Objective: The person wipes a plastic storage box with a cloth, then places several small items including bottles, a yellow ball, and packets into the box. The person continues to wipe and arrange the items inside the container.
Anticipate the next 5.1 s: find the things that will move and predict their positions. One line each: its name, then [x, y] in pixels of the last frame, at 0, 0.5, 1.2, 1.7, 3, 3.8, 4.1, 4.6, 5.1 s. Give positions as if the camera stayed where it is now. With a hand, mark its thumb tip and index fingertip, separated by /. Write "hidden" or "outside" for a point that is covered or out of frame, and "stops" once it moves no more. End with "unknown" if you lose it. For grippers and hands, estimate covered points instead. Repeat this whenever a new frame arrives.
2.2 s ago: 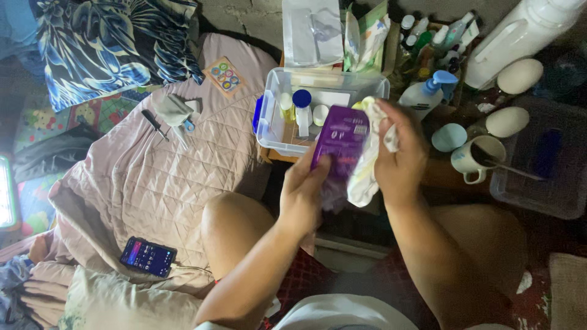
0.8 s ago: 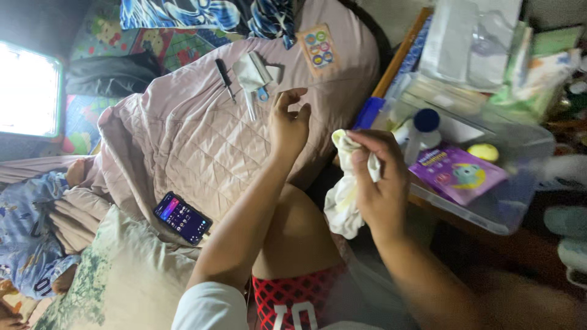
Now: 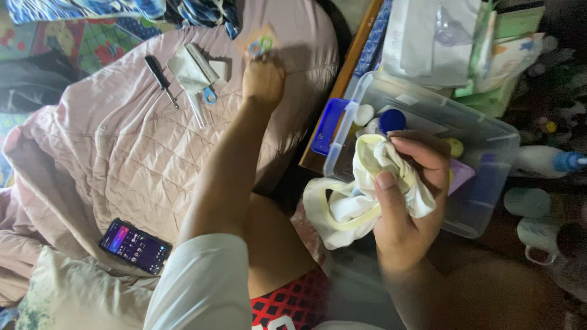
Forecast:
white cloth with yellow trim: [362, 191] [428, 247] [533, 242] [497, 255] [488, 325] [482, 267] [422, 279] [439, 272] [453, 266]
orange packet with colorful circles: [260, 44] [302, 144] [437, 252] [441, 269] [451, 225] [452, 284] [405, 207] [419, 173] [401, 169]
left hand: [275, 73]/[272, 61] [288, 166]/[284, 154] [449, 314]/[448, 256] outside/[475, 267] [449, 313]/[450, 256] outside/[492, 288] outside/[437, 232] [424, 217]/[423, 155] [315, 151]/[328, 120]
right hand: [383, 173]/[395, 151] [459, 224]/[468, 202] [518, 259]/[560, 224] [514, 244]/[514, 213] outside/[508, 314] [503, 282]/[507, 229] [424, 291]/[416, 264] [488, 248]/[467, 229] [520, 249]/[498, 229]

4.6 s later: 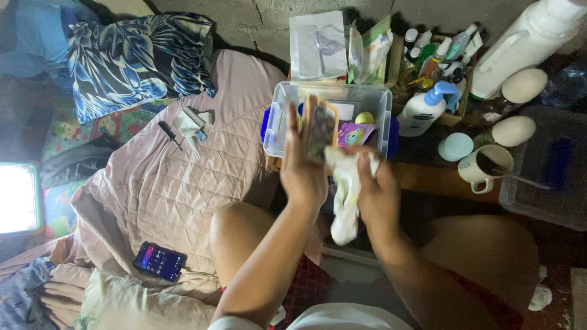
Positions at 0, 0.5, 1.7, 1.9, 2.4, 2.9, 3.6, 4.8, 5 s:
white cloth with yellow trim: [346, 191] [340, 175] [287, 169] [308, 159] [386, 166] [337, 151] [339, 144] [346, 128] [354, 121]
bunch of white sachets: [189, 121] [189, 121] [164, 123] [192, 129] [301, 125] [296, 141] [293, 141] [305, 138] [299, 151]
left hand: [288, 134]/[291, 105] [234, 123]/[247, 108] [167, 130]/[168, 121] [188, 150]/[187, 136] [285, 137]/[295, 118] [284, 145]/[301, 129] [276, 143]/[289, 133] [289, 139]/[298, 129] [283, 120]/[286, 112]
right hand: [368, 160]/[356, 154] [367, 144]/[358, 139] [303, 142]/[298, 140] [332, 132]/[328, 130] [425, 142]/[415, 137] [360, 123]/[351, 120] [302, 129]/[294, 127] [310, 119]/[302, 98] [319, 102]/[317, 87]

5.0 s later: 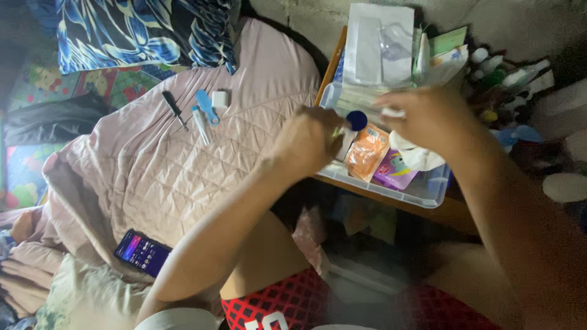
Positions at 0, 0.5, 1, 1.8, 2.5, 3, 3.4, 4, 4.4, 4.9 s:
white cloth with yellow trim: [417, 151] [423, 104] [425, 111] [490, 192] [465, 232] [462, 225] [463, 230] [467, 227] [420, 209] [422, 201]
white paper envelope: [379, 45] [378, 45] [379, 36] [436, 99] [408, 168] [406, 182] [408, 172] [398, 171] [392, 161] [392, 161]
small clear plastic piece: [393, 41] [397, 42] [403, 49] hidden hidden hidden hidden hidden hidden hidden
left hand: [340, 135]/[345, 126] [364, 53]/[342, 53] [360, 51]/[344, 46] [398, 134]/[390, 114] [388, 174]/[367, 155] [382, 168]/[380, 150] [382, 160]/[384, 143] [349, 154]/[368, 123] [270, 103]/[271, 87] [239, 107]/[231, 100]
right hand: [381, 120]/[381, 101] [401, 55]/[412, 23] [406, 68]/[418, 55] [469, 153]/[496, 114] [438, 198]/[446, 171] [432, 192]/[447, 180] [433, 191]/[449, 181] [440, 191]/[454, 175] [403, 194]/[421, 170] [422, 203]/[431, 167]

